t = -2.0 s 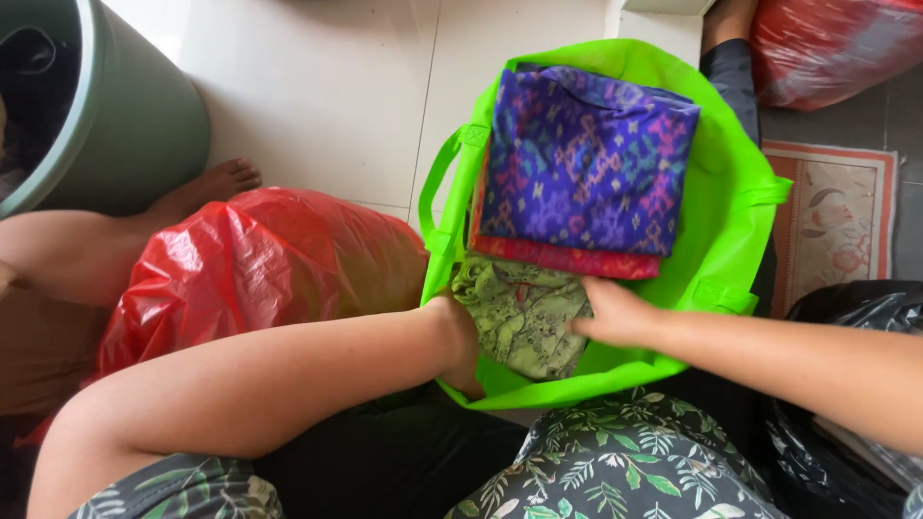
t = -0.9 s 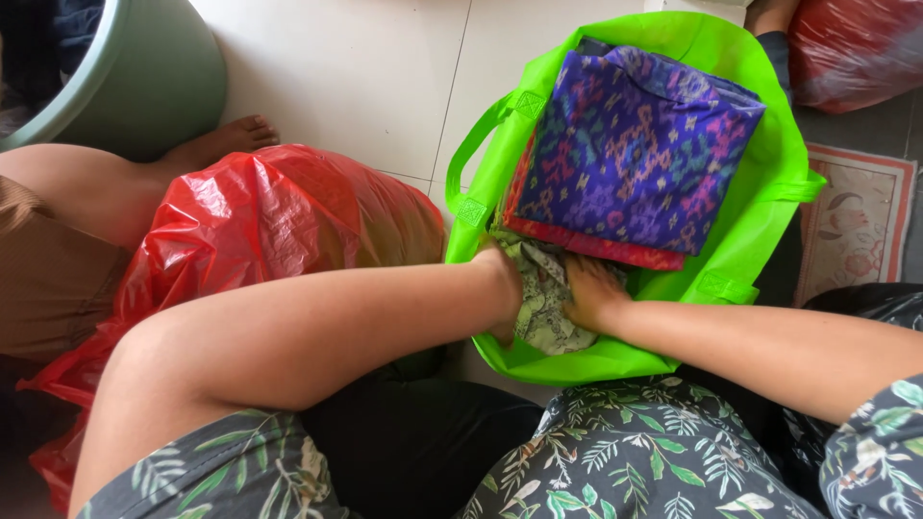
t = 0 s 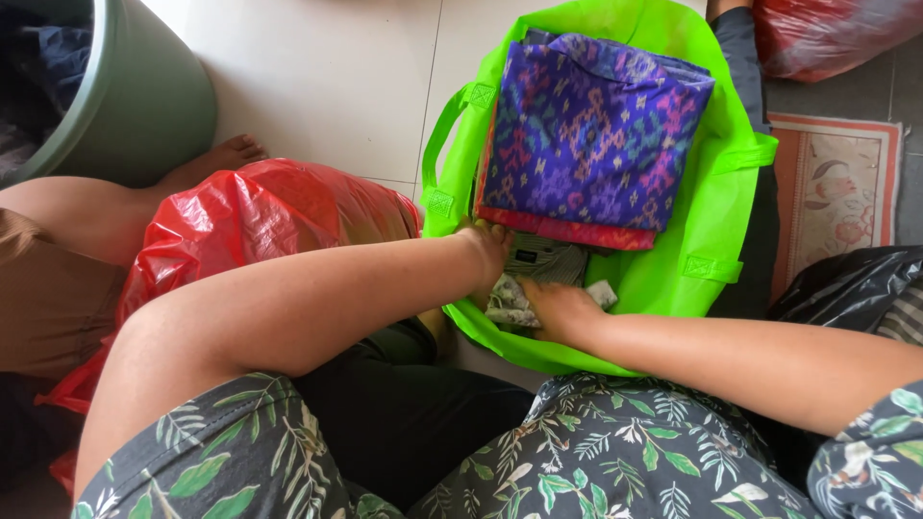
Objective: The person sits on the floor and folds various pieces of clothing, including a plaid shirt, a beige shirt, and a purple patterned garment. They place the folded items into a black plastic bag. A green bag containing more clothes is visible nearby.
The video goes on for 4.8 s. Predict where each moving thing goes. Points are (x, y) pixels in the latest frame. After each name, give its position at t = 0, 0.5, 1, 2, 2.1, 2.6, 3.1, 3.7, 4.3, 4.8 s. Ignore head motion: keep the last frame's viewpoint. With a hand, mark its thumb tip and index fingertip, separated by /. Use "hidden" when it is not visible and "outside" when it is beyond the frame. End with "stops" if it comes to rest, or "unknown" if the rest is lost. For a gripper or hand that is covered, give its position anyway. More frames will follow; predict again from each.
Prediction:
beige floral collared shirt: (522, 301) (589, 280) (604, 155) (612, 139) (611, 134) (614, 121) (618, 115) (620, 100) (617, 109) (613, 113)
left hand: (479, 293)/(512, 227) (561, 214)/(554, 194) (533, 74)/(528, 88) (573, 77)/(546, 67) (578, 63)/(549, 62) (558, 106)/(522, 61) (548, 127)/(522, 57) (613, 145)/(606, 44) (613, 105)/(579, 78) (604, 90)/(606, 89)
right hand: (545, 331)/(530, 283) (622, 268)/(577, 234) (639, 83)/(641, 52) (564, 45)/(602, 35) (570, 40)/(605, 27) (570, 23)/(592, 11) (566, 5)/(600, 4) (699, 27)/(696, 14) (653, 88)/(656, 70) (650, 118)/(659, 103)

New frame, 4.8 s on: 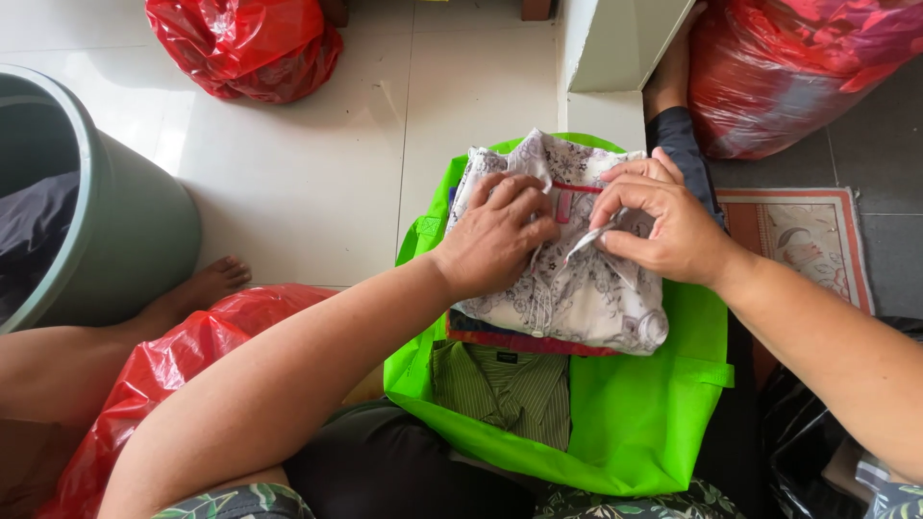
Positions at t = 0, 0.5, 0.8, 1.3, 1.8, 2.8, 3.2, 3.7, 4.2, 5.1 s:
left hand: (546, 232)/(548, 232) (554, 234)/(563, 227) (565, 241)/(558, 225) (568, 283)/(548, 230) (556, 282)/(571, 226) (540, 279)/(554, 224) (553, 284)/(560, 222) (550, 324)/(558, 225) (561, 351)/(570, 242) (524, 229)/(456, 161)
right hand: (597, 245)/(602, 231) (560, 230)/(578, 221) (557, 240)/(578, 224) (586, 220)/(604, 185) (647, 234)/(667, 209) (671, 246)/(630, 208) (627, 278)/(639, 251) (661, 256)/(651, 240) (690, 206)/(609, 220) (602, 288)/(616, 243)

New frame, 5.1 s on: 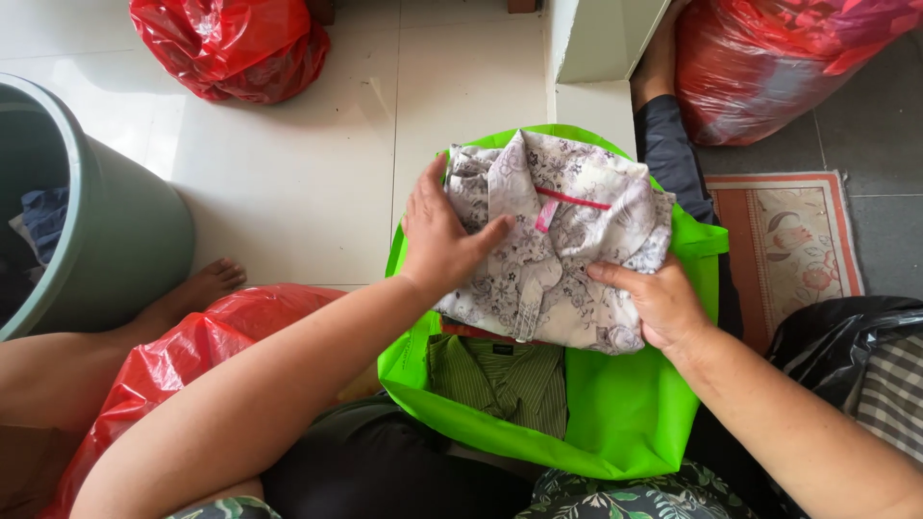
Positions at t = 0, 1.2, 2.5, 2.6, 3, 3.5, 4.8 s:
beige floral collared shirt: (551, 242) (583, 260) outside outside outside outside outside
left hand: (511, 223)/(443, 155) (552, 215)/(522, 201) (848, 491)/(797, 415) (845, 492)/(793, 425) (911, 472)/(865, 434) (839, 437)/(810, 440) (859, 374)/outside
right hand: (589, 281)/(603, 237) (636, 301)/(627, 235) (913, 515)/(875, 482) (920, 518)/(885, 490) outside (920, 338)/(917, 312) (828, 358)/(875, 327)

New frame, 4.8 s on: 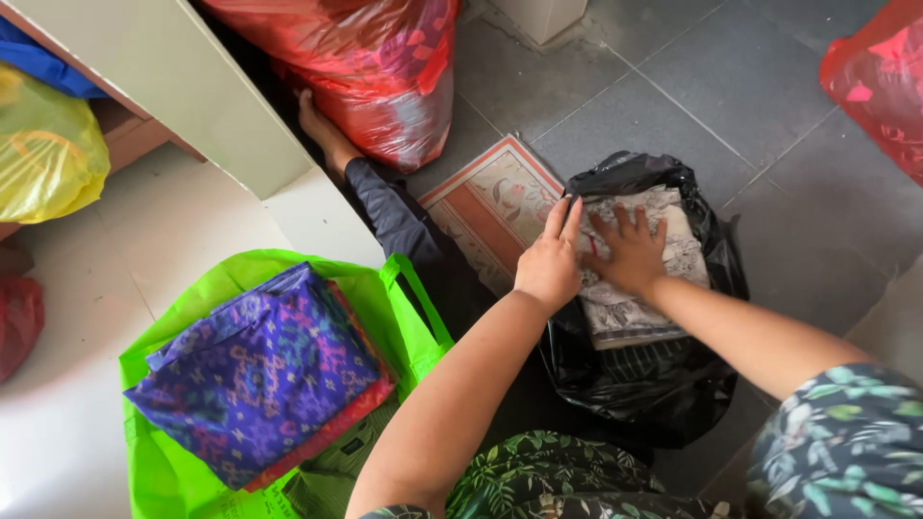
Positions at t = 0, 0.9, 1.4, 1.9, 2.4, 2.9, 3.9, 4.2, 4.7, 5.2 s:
beige floral collared shirt: (640, 270) (636, 262) (642, 265) (639, 240) stops
purple patterned garment: (257, 375) (257, 375) (257, 375) (257, 375) (253, 357) (242, 341) (212, 345) (189, 347) (197, 349) (235, 337)
left hand: (570, 264)/(575, 201) (557, 268)/(568, 197) (553, 272)/(567, 198) (513, 244)/(516, 190) (219, 345)/(197, 327) (230, 323)/(195, 311) (208, 375)/(208, 320) (173, 371)/(176, 313) (200, 322)/(151, 286) (317, 353)/(308, 325)
right hand: (579, 256)/(591, 214) (663, 198)/(664, 155) (614, 228)/(629, 196) (612, 205)/(612, 193) (403, 291)/(391, 288) (322, 295)/(343, 249) (345, 303)/(326, 246) (359, 309)/(326, 264) (331, 292)/(333, 236) (336, 288)/(345, 258)

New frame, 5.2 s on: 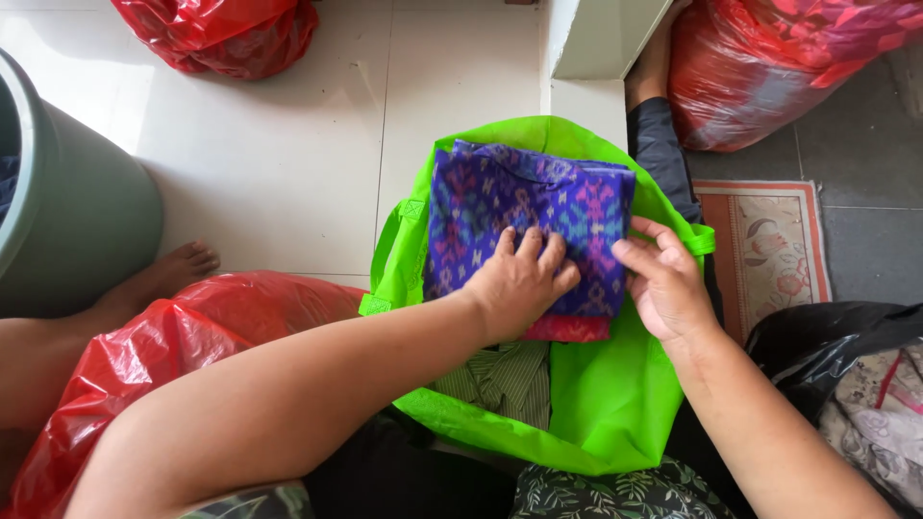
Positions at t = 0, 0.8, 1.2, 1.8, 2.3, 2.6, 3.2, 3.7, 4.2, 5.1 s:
purple patterned garment: (528, 231) (583, 243) (580, 258) (569, 230) (566, 220) (552, 236) (548, 235) (551, 236) (547, 237) (538, 229)
left hand: (547, 286)/(567, 258) (500, 322)/(527, 299) (610, 280)/(543, 225) (584, 265)/(519, 161) (393, 214)/(413, 153) (397, 237)/(414, 175) (494, 282)/(474, 184) (495, 160)/(469, 140) (485, 146)/(465, 143) (505, 243)/(488, 190)
right hand: (615, 243)/(632, 217) (654, 220)/(601, 217) (643, 286)/(598, 208) (591, 297)/(611, 182) (741, 273)/(730, 183) (693, 254)/(702, 203) (568, 208)/(589, 152) (540, 171)/(532, 148) (537, 141)/(556, 172) (633, 164)/(630, 145)

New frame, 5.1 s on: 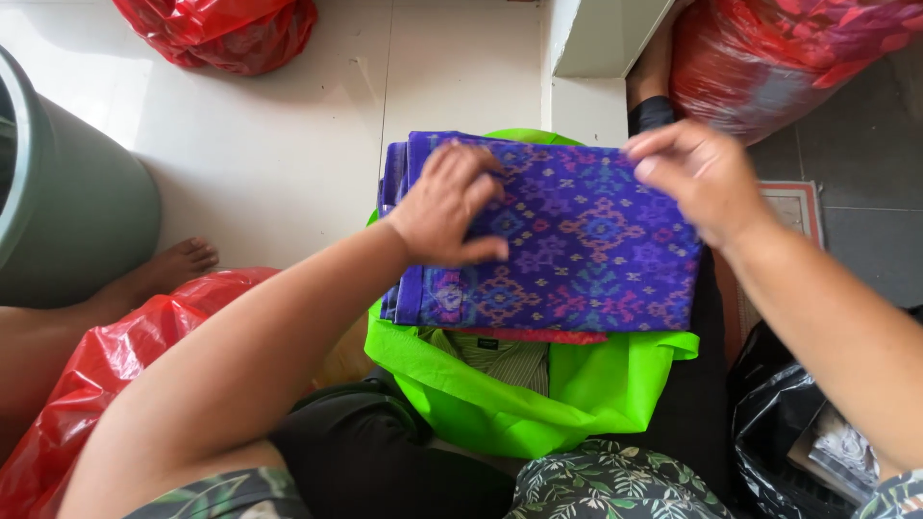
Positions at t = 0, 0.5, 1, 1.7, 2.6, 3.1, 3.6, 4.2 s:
purple patterned garment: (545, 235) (560, 235) (561, 227) (559, 227) (563, 224) (557, 226) (558, 224) (546, 220)
left hand: (513, 249)/(496, 195) (416, 327)/(450, 228) (415, 254)/(392, 227) (470, 309)/(463, 234) (428, 249)/(420, 213) (525, 315)/(543, 271) (471, 255)/(438, 244) (538, 352)/(522, 301)
right hand: (642, 173)/(641, 154) (626, 278)/(605, 270) (510, 299)/(492, 271) (494, 245)/(492, 227) (503, 234)/(483, 222) (537, 244)/(535, 242) (556, 235)/(554, 221) (603, 228)/(589, 201)

